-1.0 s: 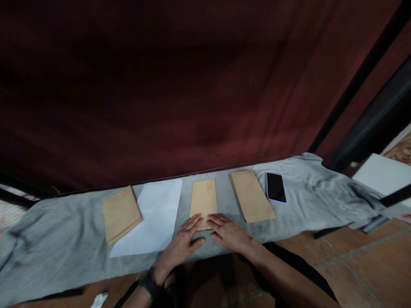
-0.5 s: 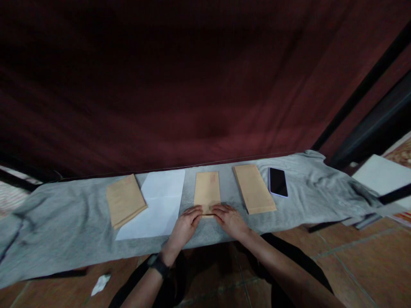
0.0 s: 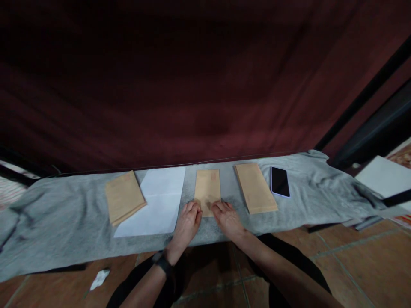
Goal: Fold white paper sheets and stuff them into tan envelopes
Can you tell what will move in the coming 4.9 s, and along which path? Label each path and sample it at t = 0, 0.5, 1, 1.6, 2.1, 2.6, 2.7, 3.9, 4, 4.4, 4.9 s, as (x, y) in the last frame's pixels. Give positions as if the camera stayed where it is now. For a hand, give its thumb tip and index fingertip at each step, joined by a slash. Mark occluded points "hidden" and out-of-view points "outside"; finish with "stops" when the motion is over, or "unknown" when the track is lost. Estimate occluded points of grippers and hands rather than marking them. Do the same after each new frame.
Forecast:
tan envelope: (207, 192) (208, 192) (208, 192) (207, 192) (208, 190) (208, 192) (208, 192) (207, 190) (208, 187) (213, 181) (213, 192)
left hand: (199, 212)/(201, 216) (197, 212)/(201, 207) (198, 210)/(194, 206) (197, 209)/(195, 204) (218, 194)/(216, 183) (220, 185)/(217, 177) (218, 194)/(216, 185) (206, 206)/(198, 195) (209, 202)/(202, 193) (217, 196)/(218, 194) (212, 207)/(208, 209)
right hand: (214, 213)/(210, 211) (207, 234)/(206, 214) (210, 233)/(211, 213) (207, 236)/(206, 215) (208, 235)/(208, 215) (205, 236)/(207, 214) (205, 236)/(207, 214) (210, 219)/(209, 207) (218, 213)/(212, 203) (220, 196)/(216, 198) (219, 204)/(214, 198)

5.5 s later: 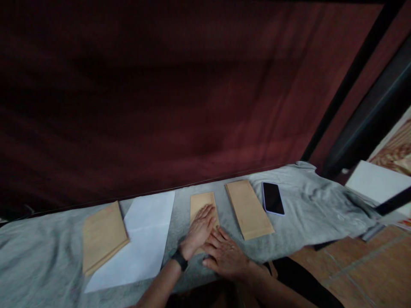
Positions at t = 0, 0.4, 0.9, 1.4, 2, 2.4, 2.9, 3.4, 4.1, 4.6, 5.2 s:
left hand: (214, 219)/(216, 210) (213, 202)/(214, 193) (211, 237)/(214, 222) (220, 270)/(222, 248) (223, 274)/(225, 248) (222, 274)/(225, 249) (220, 284)/(218, 252) (212, 287)/(205, 252) (215, 274)/(216, 246) (206, 267)/(203, 243) (208, 271)/(210, 249)
right hand: (202, 265)/(199, 246) (203, 270)/(197, 246) (218, 232)/(212, 233) (208, 240)/(203, 229) (206, 208)/(210, 198) (211, 227)/(211, 212) (219, 256)/(218, 235) (215, 274)/(213, 250) (214, 263)/(211, 244) (216, 263)/(215, 242) (207, 222)/(209, 209)

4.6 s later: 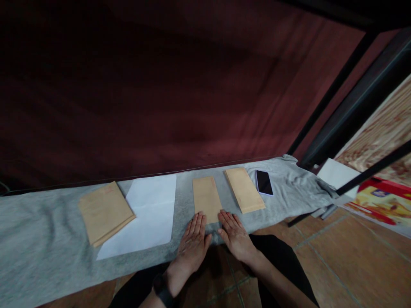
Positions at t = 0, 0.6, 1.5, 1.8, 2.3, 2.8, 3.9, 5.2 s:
tan envelope: (207, 199) (206, 198) (206, 200) (206, 199) (210, 187) (202, 197) (205, 196) (207, 197)
left hand: (210, 235)/(206, 218) (212, 237)/(213, 221) (201, 220)/(199, 208) (198, 216)/(190, 206) (194, 204)/(189, 196) (196, 203)/(194, 202) (202, 208)/(195, 192) (222, 237)/(218, 214)
right hand: (220, 231)/(218, 215) (209, 200)/(210, 191) (214, 229)/(213, 212) (213, 227)/(212, 211) (223, 208)/(217, 201) (220, 210)/(218, 210) (219, 212)/(215, 221) (216, 229)/(212, 214)

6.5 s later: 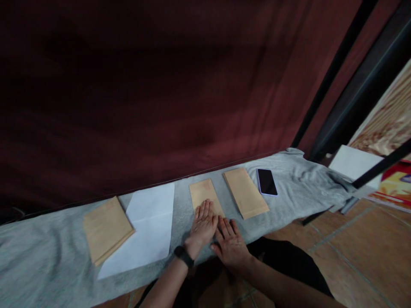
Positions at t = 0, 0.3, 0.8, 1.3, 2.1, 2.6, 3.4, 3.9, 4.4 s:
left hand: (214, 218)/(213, 204) (219, 199)/(213, 189) (218, 196)/(214, 188) (221, 216)/(219, 205) (224, 246)/(217, 223) (223, 250)/(214, 225) (219, 249)/(214, 226) (222, 252)/(214, 226) (225, 256)/(217, 227)
right hand: (212, 246)/(213, 226) (210, 246)/(212, 224) (211, 246)/(212, 225) (211, 246)/(213, 228) (224, 240)/(217, 225) (225, 238)/(220, 222) (223, 237)/(219, 221) (222, 239)/(215, 224) (222, 242)/(216, 226)

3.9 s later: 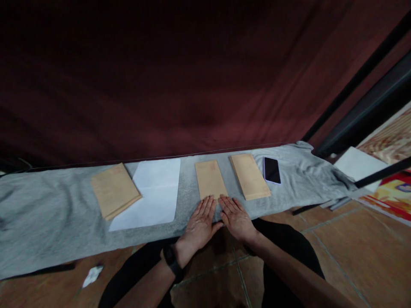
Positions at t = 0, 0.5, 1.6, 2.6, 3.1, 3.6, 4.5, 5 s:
tan envelope: (211, 181) (210, 182) (209, 182) (210, 181) (201, 170) (205, 182) (248, 174) (248, 176)
left hand: (221, 225)/(216, 202) (224, 228)/(218, 204) (222, 225)/(217, 204) (211, 208)/(214, 203) (203, 192)/(206, 194) (206, 196)/(208, 199) stops
right hand: (222, 214)/(218, 200) (222, 216)/(218, 202) (218, 200)/(214, 189) (224, 188)/(220, 189) (216, 185)/(214, 187) (214, 196)/(213, 199) (257, 186)/(261, 186) unknown

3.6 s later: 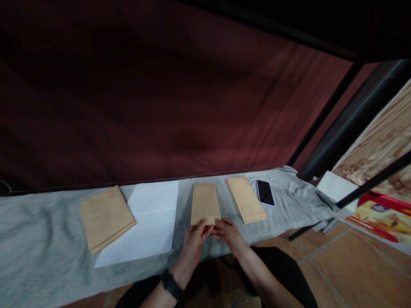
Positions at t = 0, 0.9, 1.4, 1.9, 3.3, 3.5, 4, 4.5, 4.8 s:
tan envelope: (205, 204) (246, 196) stops
white paper sheet: (146, 219) (146, 219) (146, 219) (146, 219) (193, 217) (201, 217) (209, 212) stops
left hand: (207, 219)/(209, 222) (211, 220)/(210, 221) (209, 222)/(209, 223) (194, 229)/(196, 219) (215, 227)/(219, 223) (227, 228)/(227, 228) (194, 219)/(192, 210) (199, 217)/(201, 204) (201, 216)/(202, 203)
right hand: (216, 219)/(214, 222) (255, 208)/(259, 208) unknown

